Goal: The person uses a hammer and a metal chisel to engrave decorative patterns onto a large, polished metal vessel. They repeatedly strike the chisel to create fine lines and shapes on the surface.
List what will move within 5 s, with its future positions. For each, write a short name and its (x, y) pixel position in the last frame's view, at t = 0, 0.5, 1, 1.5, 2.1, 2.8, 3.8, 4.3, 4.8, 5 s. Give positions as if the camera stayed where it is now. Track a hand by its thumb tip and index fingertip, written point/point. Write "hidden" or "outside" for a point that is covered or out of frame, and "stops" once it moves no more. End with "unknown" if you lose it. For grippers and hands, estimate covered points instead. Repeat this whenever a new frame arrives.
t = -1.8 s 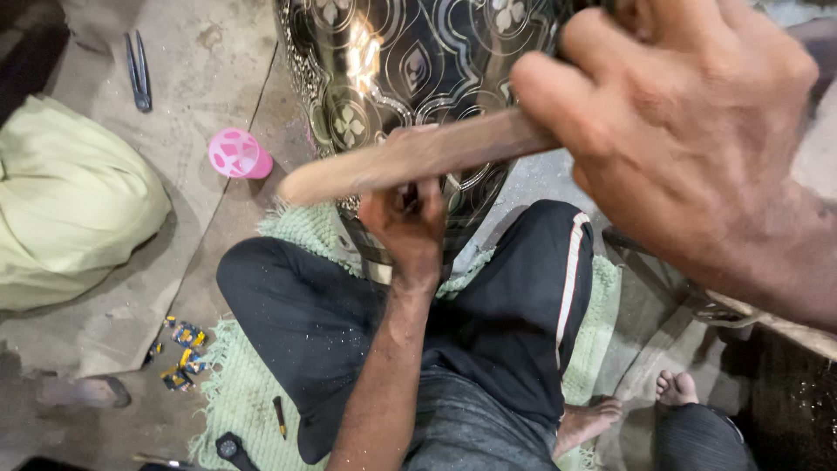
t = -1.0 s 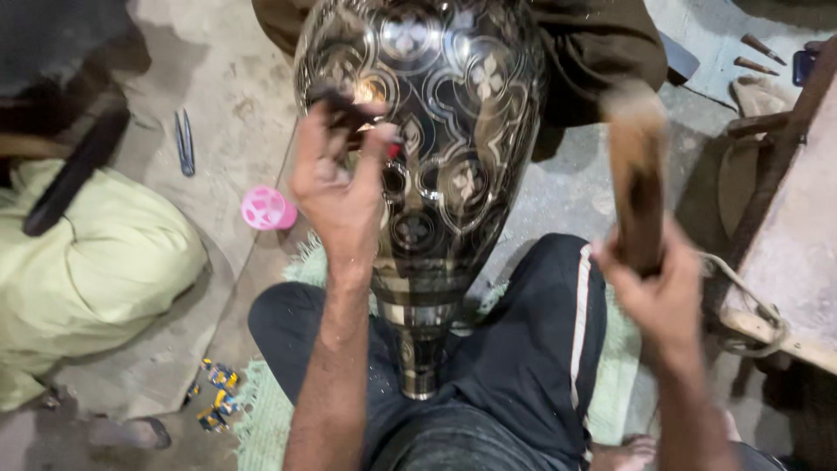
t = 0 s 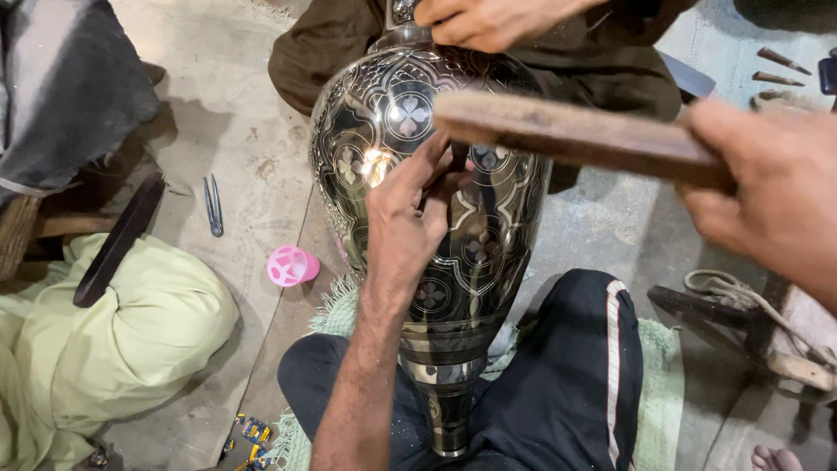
flat wooden hammer stick: (615, 141) (604, 92) (567, 121) (558, 131) (530, 150) (464, 125) (619, 113) (614, 88) (574, 108) (571, 101)
dark metal chisel with red tip: (456, 157) (451, 154) (442, 164) (436, 180) (427, 201) (425, 192) (456, 133) (459, 145) (457, 150) (454, 155)
left hand: (440, 183)/(446, 124) (446, 180)/(441, 135) (443, 187)/(433, 144) (443, 193)/(444, 147) (449, 186)/(438, 172) (446, 193)/(429, 174) (443, 164)/(449, 105) (445, 178)/(455, 125) (440, 178)/(449, 125) (445, 183)/(450, 131)
right hand: (678, 177)/(683, 137) (660, 153)/(668, 114) (663, 141)/(661, 104) (650, 147)/(643, 107) (625, 153)/(627, 128) (598, 133)/(604, 125) (686, 166)/(697, 136) (653, 155)/(669, 119) (665, 149)/(678, 110) (667, 149)/(670, 107)

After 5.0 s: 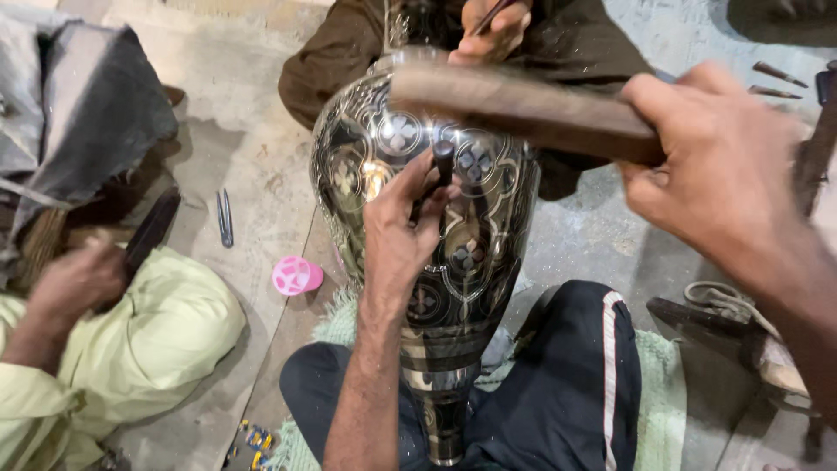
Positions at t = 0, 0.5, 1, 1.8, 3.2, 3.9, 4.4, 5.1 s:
flat wooden hammer stick: (549, 115) (541, 146) (514, 117) (484, 131) (517, 175) (579, 139) (648, 240) (664, 251)
dark metal chisel with red tip: (442, 166) (438, 189) (438, 188) (427, 206) (431, 230) (475, 181) (517, 191) (529, 204)
left hand: (435, 192)/(437, 144) (438, 197)/(443, 158) (447, 205)/(442, 169) (448, 201)/(439, 181) (443, 209)/(437, 199) (456, 206)/(474, 173) (483, 208)/(532, 171) (483, 217)/(538, 182)
right hand: (642, 160)/(642, 119) (612, 166)/(611, 129) (595, 153)/(598, 133) (587, 151)/(584, 112) (576, 167)/(565, 145) (621, 206)/(633, 178) (627, 298)/(630, 263) (598, 301)/(621, 289)

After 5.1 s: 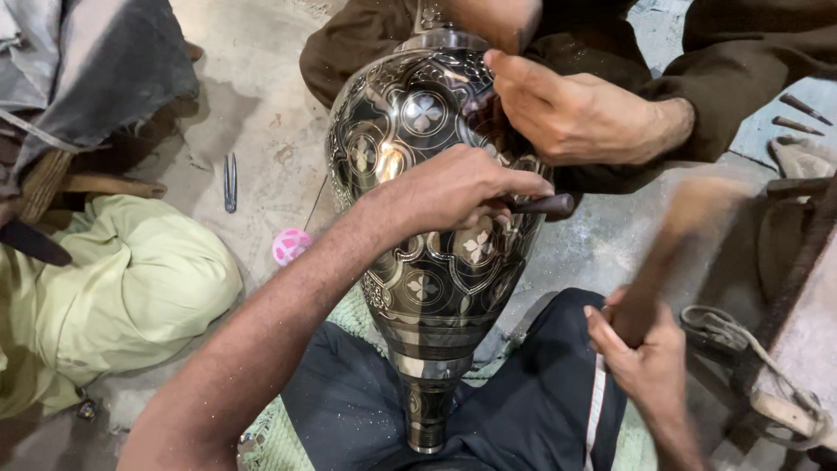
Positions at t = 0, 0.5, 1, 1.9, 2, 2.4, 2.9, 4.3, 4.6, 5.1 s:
flat wooden hammer stick: (660, 268) (658, 261) (628, 247) (658, 226) (646, 221) (666, 208) (675, 221) (670, 233) (640, 245) (705, 216)
dark metal chisel with red tip: (539, 205) (538, 203) (541, 201) (522, 191) (524, 189) (519, 188) (514, 189) (542, 170) (542, 172) (531, 175)
left hand: (491, 213)/(551, 184) (495, 216)/(549, 183) (514, 218)/(547, 186) (498, 209)/(523, 173) (499, 208)/(522, 171) (498, 207)/(517, 172) (493, 211)/(509, 173) (516, 199)/(543, 151) (515, 195)/(546, 151) (501, 191)/(535, 160)
right hand: (591, 309)/(614, 300) (595, 309)/(620, 301) (604, 302)/(627, 297) (625, 261)/(648, 255) (628, 264)/(646, 252) (640, 255)/(654, 244) (639, 243)/(662, 244) (620, 304)/(651, 279) (610, 293)/(651, 267) (617, 278)/(647, 248)

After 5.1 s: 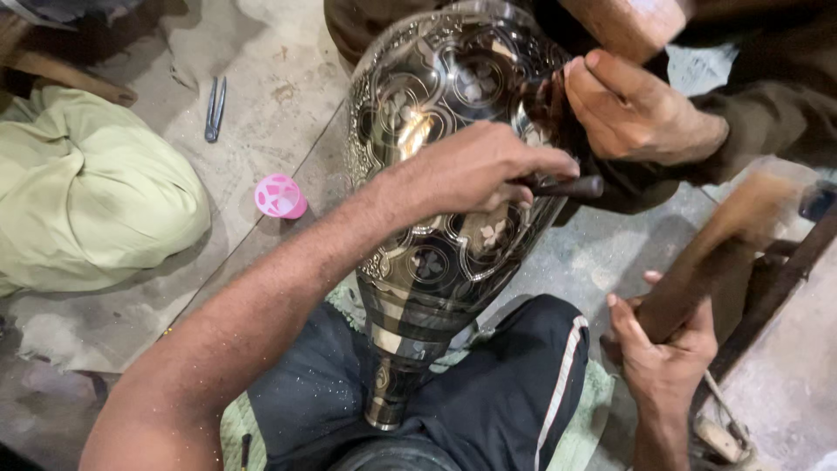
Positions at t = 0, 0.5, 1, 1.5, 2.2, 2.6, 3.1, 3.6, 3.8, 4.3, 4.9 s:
flat wooden hammer stick: (706, 262) (648, 244) (747, 249) (643, 236) (704, 225) (677, 290) (617, 415) (592, 372) (597, 383) (553, 404) (591, 389)
dark metal chisel with red tip: (565, 187) (567, 189) (556, 186) (553, 182) (550, 180) (381, 124) (356, 213) (332, 214) (372, 208) (550, 295) (545, 300)
left hand: (530, 195)/(574, 173) (531, 202)/(572, 173) (526, 202)/(564, 165) (526, 190)/(559, 166) (515, 196)/(554, 159) (408, 149)/(399, 120) (371, 235)/(356, 200) (347, 237)/(335, 198) (388, 230)/(381, 186) (528, 305)/(567, 282) (507, 297)/(564, 286)
right hand: (612, 302)/(645, 280) (618, 296)/(645, 274) (636, 290)/(668, 277) (631, 304)/(659, 284) (638, 279)/(665, 272) (609, 334)/(635, 329) (525, 396)/(541, 401) (538, 413)/(551, 394) (533, 429)/(544, 404) (512, 454)/(510, 427) (525, 437)/(541, 417)

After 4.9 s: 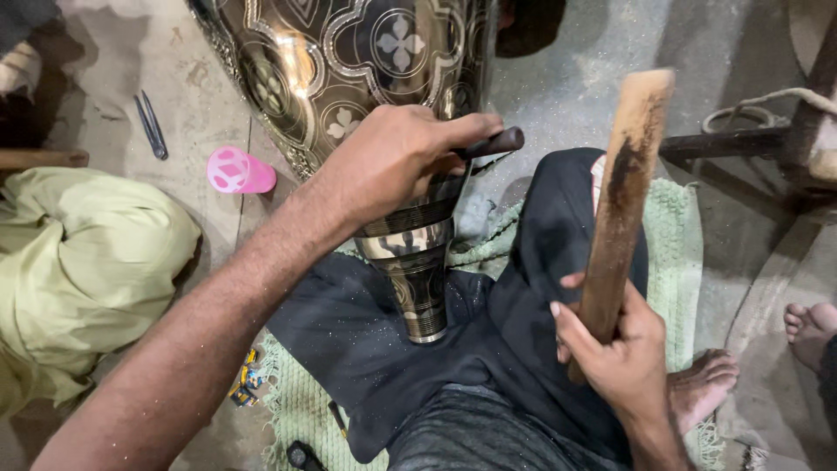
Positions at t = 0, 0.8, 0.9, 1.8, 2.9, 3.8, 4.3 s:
flat wooden hammer stick: (617, 222) (564, 217) (618, 226) (598, 254) (568, 243) (534, 240) (610, 278)
dark metal chisel with red tip: (489, 144) (492, 153) (491, 159) (485, 176) (488, 202) (486, 215) (489, 218)
left hand: (449, 166)/(498, 115) (457, 164)/(500, 131) (457, 167)/(499, 134) (449, 171)/(495, 157) (457, 194)/(497, 188) (453, 204)/(501, 203) (455, 196)/(494, 202)
right hand: (557, 308)/(568, 280) (539, 299)/(549, 294) (533, 298)/(548, 297) (510, 311)/(524, 309) (485, 297)/(501, 300) (477, 288)/(497, 295) (487, 288)/(507, 299)

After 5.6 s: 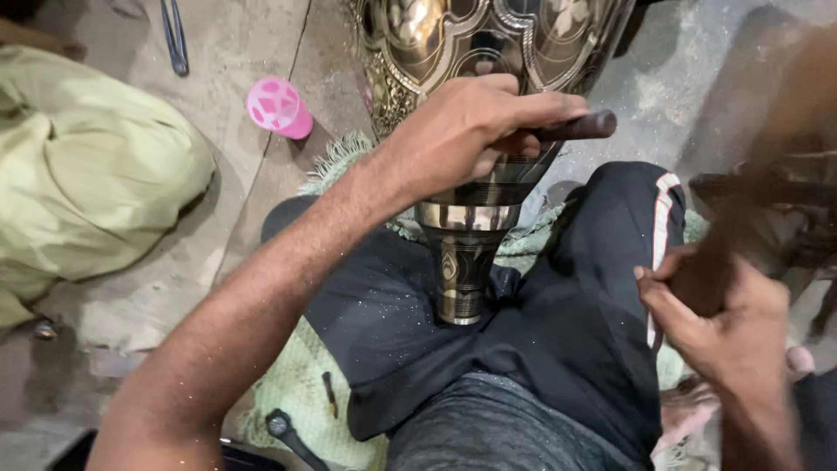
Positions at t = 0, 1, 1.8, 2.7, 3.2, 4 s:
flat wooden hammer stick: (745, 196) (658, 193) (682, 199) (611, 214) (721, 270) (669, 269)
dark metal chisel with red tip: (573, 128) (569, 159) (575, 152) (548, 177) (564, 180) (554, 199)
left hand: (522, 146)/(582, 107) (528, 161)/(576, 140) (528, 150)/(582, 129) (530, 171)/(561, 173) (536, 169)/(584, 167) (521, 182)/(559, 193)
right hand: (644, 277)/(665, 270) (608, 271)/(630, 276) (602, 278)/(622, 279) (552, 266)/(578, 264) (570, 278)/(591, 278) (545, 268)/(561, 280)

